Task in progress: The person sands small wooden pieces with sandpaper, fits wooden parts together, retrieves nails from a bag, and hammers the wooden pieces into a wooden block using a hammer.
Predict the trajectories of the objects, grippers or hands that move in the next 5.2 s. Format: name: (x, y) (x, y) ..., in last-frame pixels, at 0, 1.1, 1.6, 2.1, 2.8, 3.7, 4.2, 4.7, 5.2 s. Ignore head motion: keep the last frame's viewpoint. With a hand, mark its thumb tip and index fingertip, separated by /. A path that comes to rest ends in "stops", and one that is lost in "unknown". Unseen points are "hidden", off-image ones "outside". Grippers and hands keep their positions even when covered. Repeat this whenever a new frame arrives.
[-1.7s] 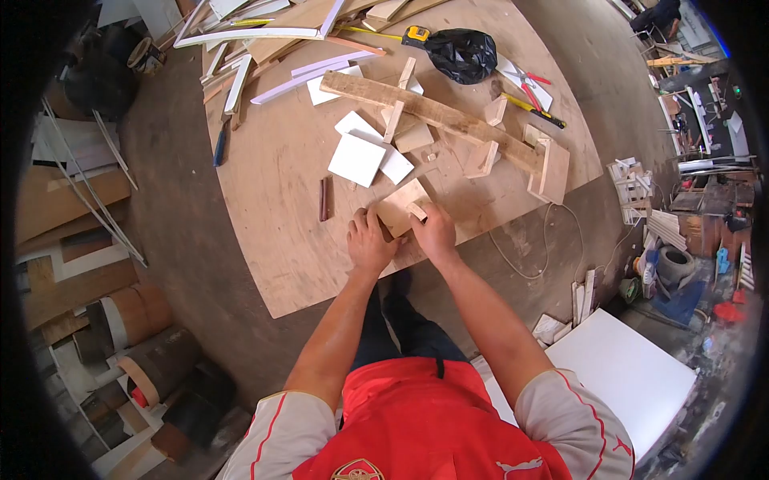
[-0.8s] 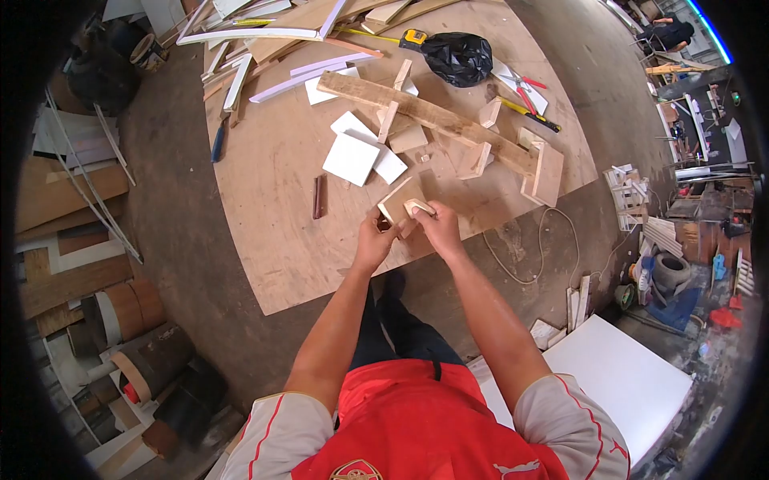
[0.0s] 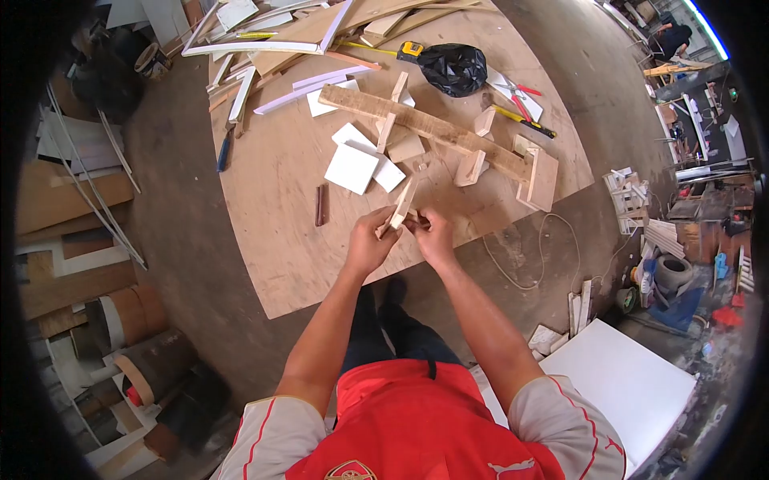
square wooden block: (405, 202) (394, 185) (268, 269) (182, 439) (221, 415) (279, 320) (297, 291) (311, 317) (338, 304)
small angled wooden piece: (412, 218) (405, 211) (298, 292) (221, 419) (249, 425) (294, 370) (306, 335) (305, 330) (340, 299)
left hand: (400, 230)/(396, 208) (381, 221)/(399, 177) (230, 332)/(222, 294) (191, 443)/(150, 449) (209, 408)/(186, 385) (284, 397)/(270, 246) (306, 380)/(292, 207) (290, 340)/(319, 233) (297, 220)/(344, 221)
right hand: (409, 223)/(415, 215) (416, 201)/(410, 187) (301, 288)/(309, 247) (218, 433)/(219, 391) (257, 445)/(262, 397) (317, 372)/(350, 340) (314, 326)/(340, 315) (315, 351)/(322, 342) (355, 307)/(373, 286)

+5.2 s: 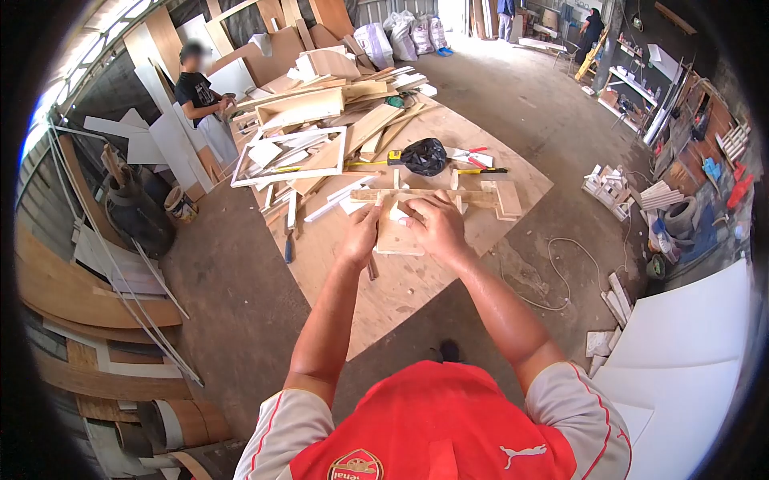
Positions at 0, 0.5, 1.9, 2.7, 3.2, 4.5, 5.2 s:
square wooden block: (399, 233) (404, 245) (420, 265) (422, 267) (423, 261) hidden hidden
small angled wooden piece: (399, 216) (403, 228) (420, 257) stops
left hand: (377, 198)/(393, 205) (384, 218)/(396, 222) (409, 254)/(406, 254) (415, 270)/(411, 255) (416, 240)/(407, 234) (436, 163)/(428, 164) (433, 161)/(426, 165)
right hand: (405, 221)/(409, 206) (410, 234)/(412, 220) (424, 259)/(423, 253) (425, 261)/(424, 255) (431, 252)/(433, 236) (429, 161)/(431, 163) (427, 154)/(428, 156)

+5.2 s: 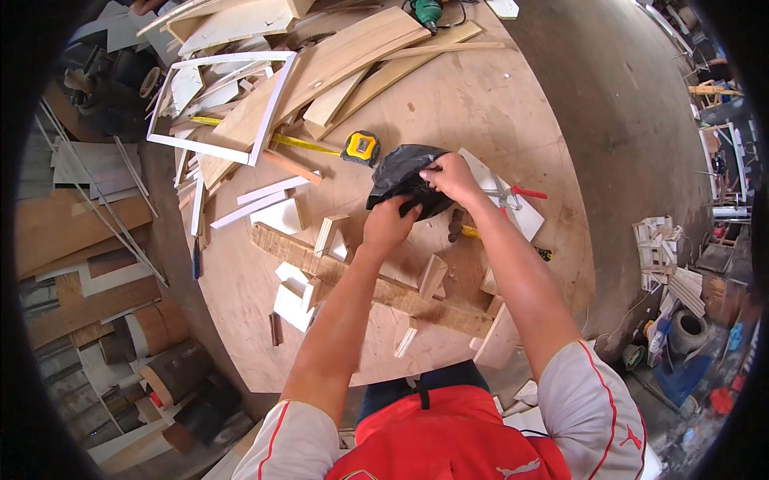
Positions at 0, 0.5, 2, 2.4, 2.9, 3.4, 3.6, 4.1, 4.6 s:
yellow-handled hammer: (481, 234) (481, 234) (481, 234) (495, 239) (429, 347) (387, 357) (390, 346) stops
small metal nail: hidden (418, 175) (478, 222) (453, 227) (359, 327) (313, 373) (326, 373) (326, 374) (338, 366)
left hand: (420, 208)/(408, 200) (423, 195)/(419, 197) (474, 230)/(471, 223) (453, 231)/(450, 223) (354, 333)/(351, 324) (311, 377)/(309, 369) (323, 375)/(321, 369) (326, 375)/(323, 368) (329, 368)/(325, 353)
right hand: (422, 175)/(424, 175) (422, 177)/(418, 185) (482, 228)/(484, 224) (482, 239)/(481, 230) (425, 359)/(432, 343) (374, 352)/(377, 345) (379, 343)/(381, 336) (330, 380)/(329, 377) (341, 364)/(343, 360)

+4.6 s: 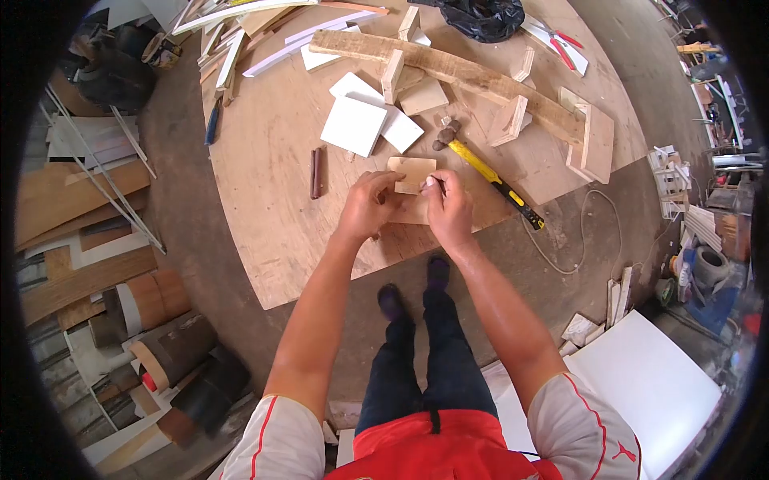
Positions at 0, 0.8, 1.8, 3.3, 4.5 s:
small metal nail: (423, 188) (419, 189) (413, 193) (403, 189) (398, 190)
left hand: (405, 204)/(399, 177) (390, 194)/(393, 177) stops
right hand: (428, 181)/(430, 177) (422, 187)/(426, 184) (417, 194)/(419, 190) (410, 184)/(410, 181) (412, 187)/(403, 180)

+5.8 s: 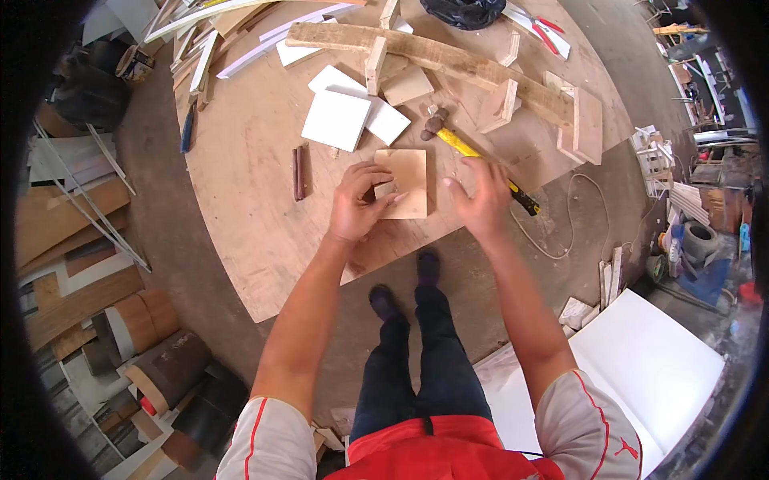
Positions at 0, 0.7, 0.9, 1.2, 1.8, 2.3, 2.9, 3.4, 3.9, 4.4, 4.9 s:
yellow-handled hammer: (475, 157) (475, 158) (476, 162) (475, 177) (470, 190) (463, 210) (444, 218) (449, 221) (435, 219) stops
small metal nail: (400, 194) (392, 188) stops
left hand: (398, 196)/(391, 174) (388, 193)/(381, 171) (387, 194)/(381, 172) (388, 193)/(382, 172) (382, 192)/(378, 173) (383, 193)/(379, 174) (380, 192)/(378, 173) stops
right hand: (449, 181)/(465, 161) (482, 175)/(492, 163) (485, 180)/(493, 170) (483, 196)/(484, 188) (474, 215)/(474, 207) (463, 236)/(466, 221) (455, 244)/(458, 214) (457, 245)/(461, 216) (453, 247)/(454, 216) stops

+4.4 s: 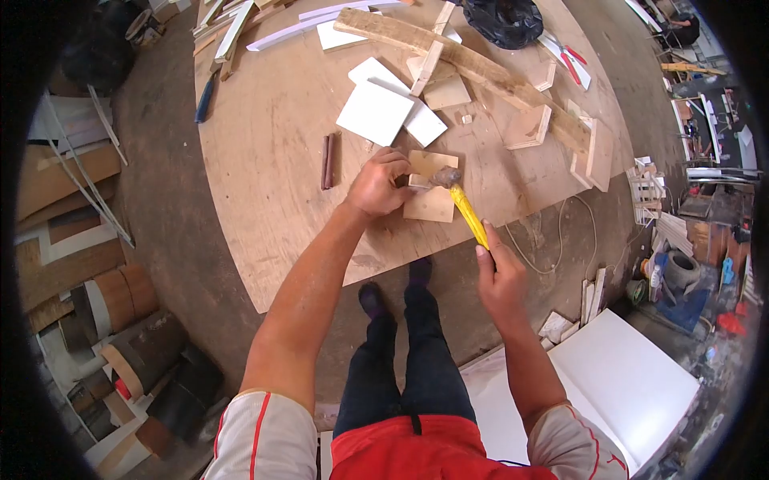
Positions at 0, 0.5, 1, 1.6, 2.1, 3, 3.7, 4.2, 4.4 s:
yellow-handled hammer: (473, 222) (475, 221) (496, 221) (469, 226) (482, 220) (464, 229) (468, 226) (496, 180) (513, 188)
right hand: (482, 248)/(489, 220) (484, 251)/(492, 221) (490, 246)/(503, 213) (478, 248)/(484, 221) (489, 244)/(499, 214) (470, 247)/(477, 223) (473, 243)/(482, 219) (504, 197)/(511, 176) (498, 193)/(510, 170)

